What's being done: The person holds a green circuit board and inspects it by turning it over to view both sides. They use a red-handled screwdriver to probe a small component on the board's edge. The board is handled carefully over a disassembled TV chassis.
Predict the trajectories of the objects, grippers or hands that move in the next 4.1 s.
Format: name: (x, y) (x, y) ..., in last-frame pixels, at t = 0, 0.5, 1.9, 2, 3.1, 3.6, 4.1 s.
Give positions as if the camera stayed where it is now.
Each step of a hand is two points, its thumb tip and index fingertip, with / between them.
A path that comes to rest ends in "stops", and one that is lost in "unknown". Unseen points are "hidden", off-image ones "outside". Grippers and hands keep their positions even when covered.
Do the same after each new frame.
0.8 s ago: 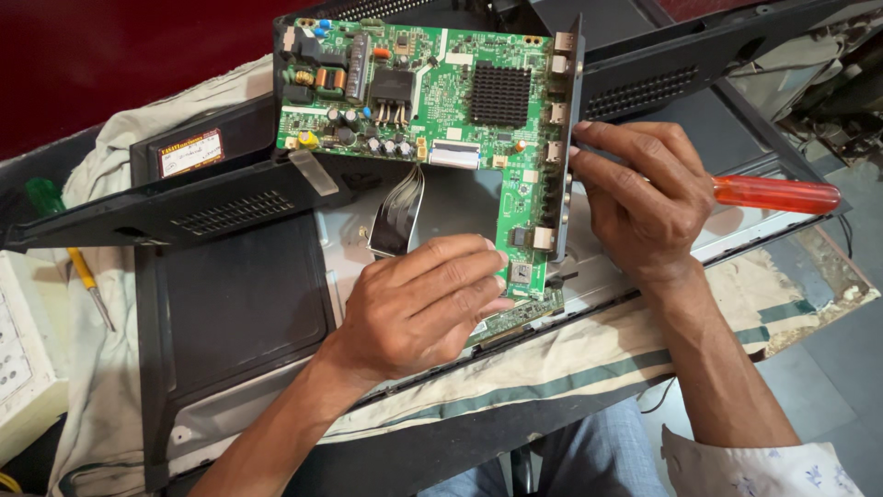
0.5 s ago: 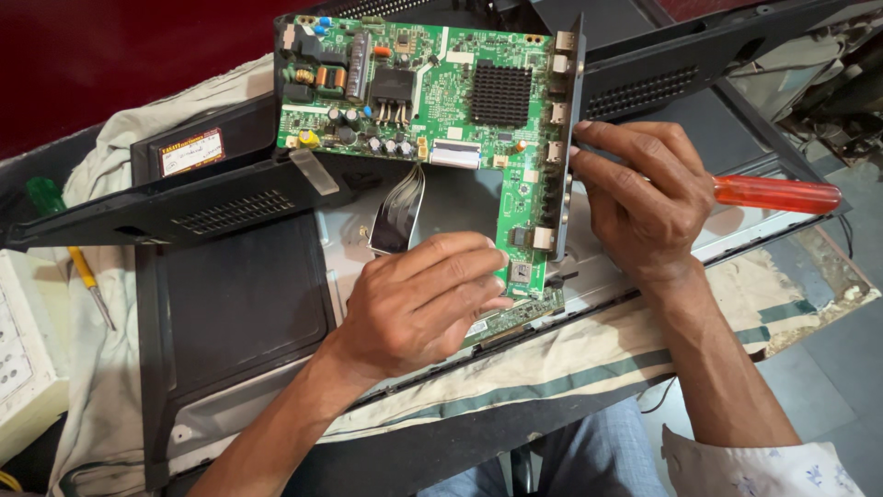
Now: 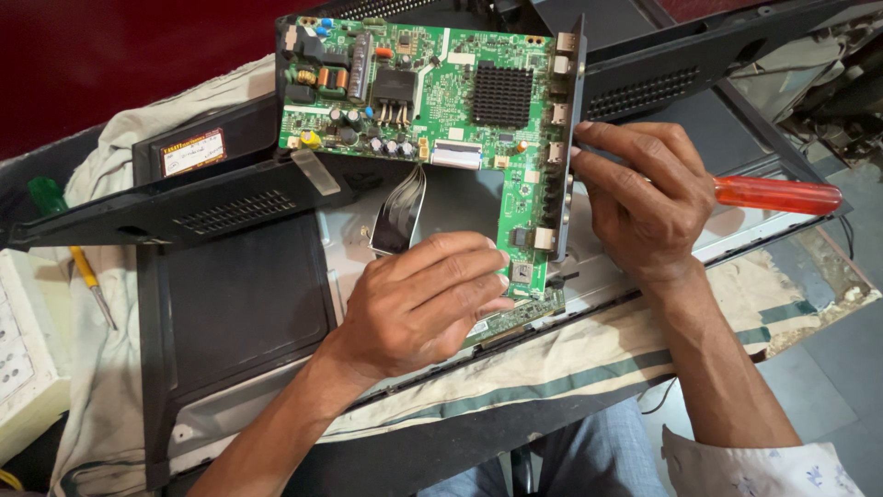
green circuit board: (443, 113) (440, 114) (441, 154) (443, 160) (428, 150) (437, 147) (435, 146)
left hand: (508, 306)/(497, 283) (503, 303)/(489, 283) (503, 320)/(490, 316) (508, 331)/(494, 327) (487, 334)/(486, 323) (500, 333)/(496, 316) (501, 336)/(499, 315)
right hand: (583, 154)/(575, 153) (580, 154)/(573, 153) (597, 184)/(581, 184) (597, 192)/(585, 193) (544, 326)/(551, 320) (548, 325)/(559, 324) (548, 319)/(555, 325)

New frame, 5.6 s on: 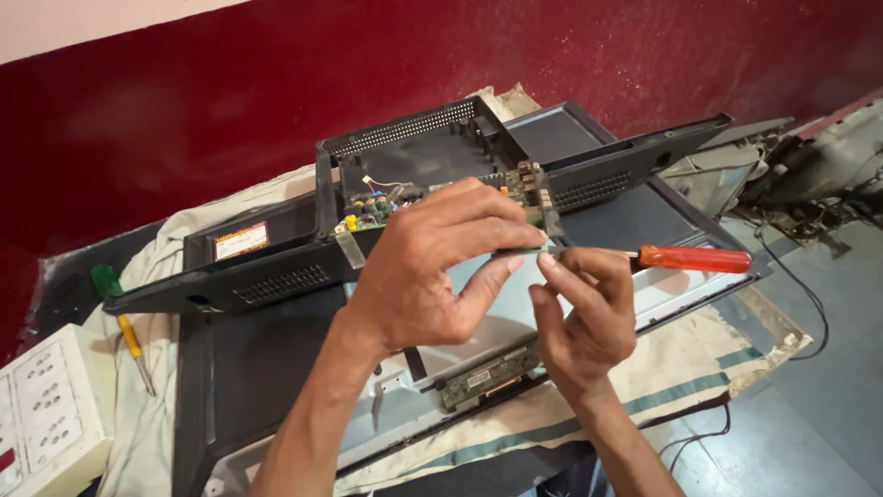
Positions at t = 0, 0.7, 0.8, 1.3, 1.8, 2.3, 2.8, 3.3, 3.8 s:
green circuit board: (430, 197) (427, 193) (422, 191) (481, 194) (490, 191) (487, 201) stops
left hand: (515, 267)/(533, 247) (510, 272)/(525, 248) (510, 266)/(526, 245) (515, 224)/(530, 217) (520, 225)/(531, 220) (516, 230)/(525, 223) (525, 236)/(531, 226) (528, 238)/(536, 229) (533, 231)/(539, 221)
right hand: (531, 280)/(548, 256) (546, 260)/(552, 245) (549, 253)/(548, 240) (539, 227)/(545, 218) (542, 228)/(549, 218) (541, 230)/(548, 221) (543, 230)/(551, 222) stops

